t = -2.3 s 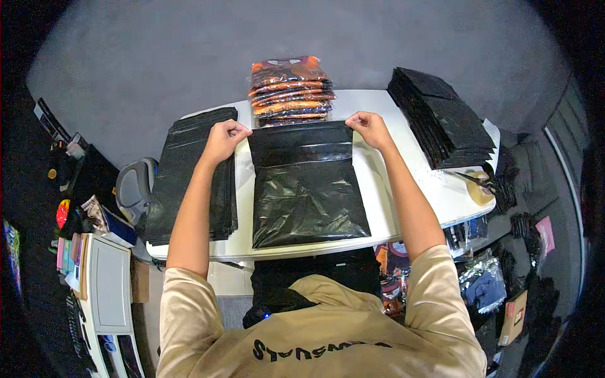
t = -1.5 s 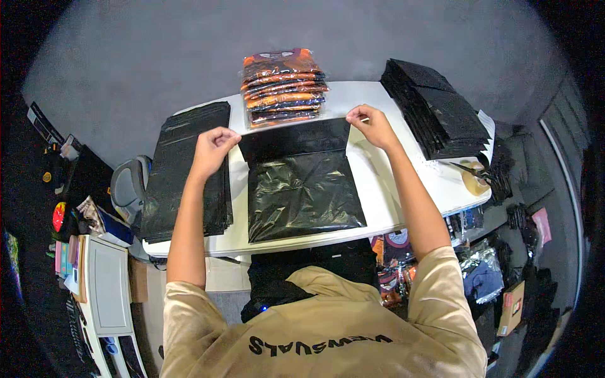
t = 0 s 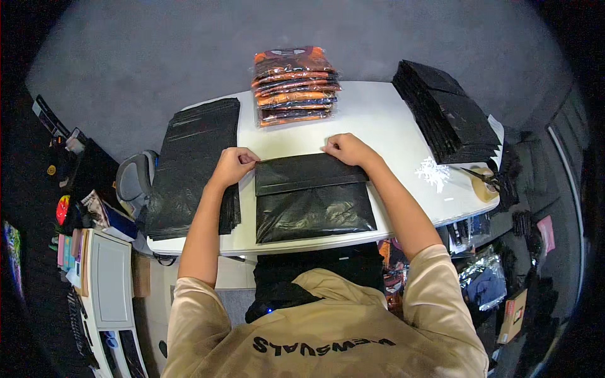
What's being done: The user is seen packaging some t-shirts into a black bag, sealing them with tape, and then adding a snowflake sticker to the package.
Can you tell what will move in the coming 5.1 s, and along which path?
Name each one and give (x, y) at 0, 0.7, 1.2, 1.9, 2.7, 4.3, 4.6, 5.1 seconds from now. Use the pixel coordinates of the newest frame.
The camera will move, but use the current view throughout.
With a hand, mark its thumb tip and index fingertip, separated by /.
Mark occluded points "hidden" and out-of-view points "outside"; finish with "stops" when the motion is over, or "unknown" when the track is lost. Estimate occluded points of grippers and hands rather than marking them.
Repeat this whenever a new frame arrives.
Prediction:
black plastic mailer bag: (313, 198) (314, 197) (315, 197) (314, 197) (312, 199) (312, 185) (312, 185) (312, 180)
left hand: (252, 165)/(257, 159) (279, 165)/(282, 154) (260, 193)/(260, 189) (255, 201)/(259, 196) (253, 198)/(254, 192) (277, 134)/(263, 145) (263, 134)/(252, 148) (256, 141)/(249, 147)
right hand: (322, 149)/(332, 152) (339, 162)/(344, 155) (369, 183)/(371, 178) (372, 187)/(372, 183) (316, 191)/(316, 165) (337, 126)/(346, 137) (342, 127)/(351, 136) (349, 133)/(357, 142)

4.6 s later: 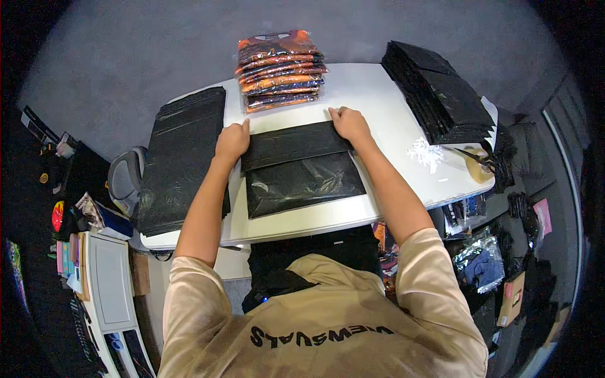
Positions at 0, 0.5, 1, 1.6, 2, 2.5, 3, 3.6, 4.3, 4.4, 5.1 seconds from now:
left hand: (250, 120)/(240, 135) (243, 127)/(236, 134) (275, 179)/(270, 155) (283, 184)/(270, 164) (268, 190)/(256, 172) (271, 190)/(253, 167) (271, 194)/(242, 175) (295, 177)/(274, 153) (276, 153)/(260, 131) (263, 157)/(246, 135) (363, 157)/(356, 153)
right hand: (330, 108)/(340, 118) (337, 115)/(346, 124) (313, 162)/(316, 137) (317, 185)/(324, 157) (333, 186)/(346, 165) (327, 180)/(339, 151) (332, 184)/(349, 158) (308, 167)/(317, 139) (315, 139)/(326, 121) (324, 139)/(334, 121) (385, 178)/(385, 159)

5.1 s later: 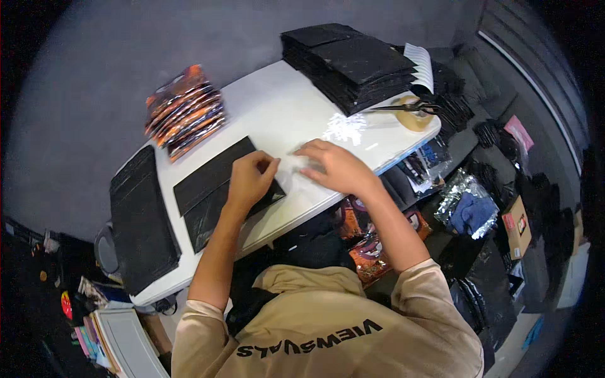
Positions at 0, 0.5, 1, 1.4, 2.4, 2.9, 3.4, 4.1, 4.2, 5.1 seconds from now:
small white sticker label: hidden hidden hidden (337, 126) (342, 125) (346, 122) (320, 133) (214, 170) (218, 178) (223, 184)
left hand: (277, 162)/(272, 160) (336, 136)/(333, 128) (333, 132)/(330, 127) (334, 128)/(332, 127) (335, 128)/(335, 123) (333, 122)/(333, 117) (302, 138)/(310, 133) (204, 173)/(202, 169) (211, 182)/(209, 177) (218, 191)/(216, 187)
right hand: (304, 173)/(299, 154) (352, 143)/(349, 133) (350, 140)/(348, 131) (343, 131)/(347, 125) (348, 125)/(351, 126) (352, 123)/(352, 122) (324, 127)/(318, 133) (219, 165)/(226, 166) (221, 175)/(227, 174) (231, 182)/(229, 178)

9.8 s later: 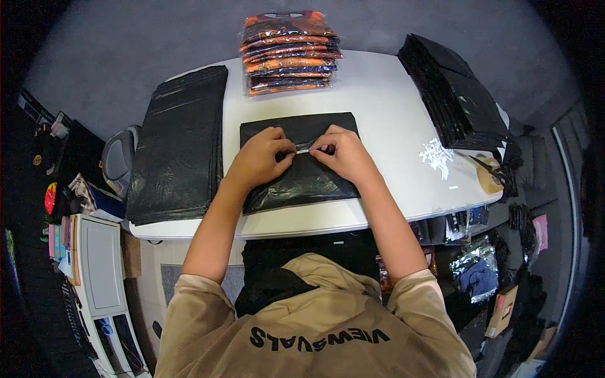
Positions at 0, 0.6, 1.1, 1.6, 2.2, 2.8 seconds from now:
left hand: (289, 157)/(291, 151) (292, 155)/(291, 147) (293, 155)/(292, 147) (292, 154)/(291, 146) (264, 130)/(255, 144) (398, 169)/(399, 168)
right hand: (315, 154)/(314, 150) (316, 155)/(315, 150) (316, 154)/(315, 150) (316, 153)/(316, 148) (341, 134)/(352, 157) (429, 210)/(391, 188)

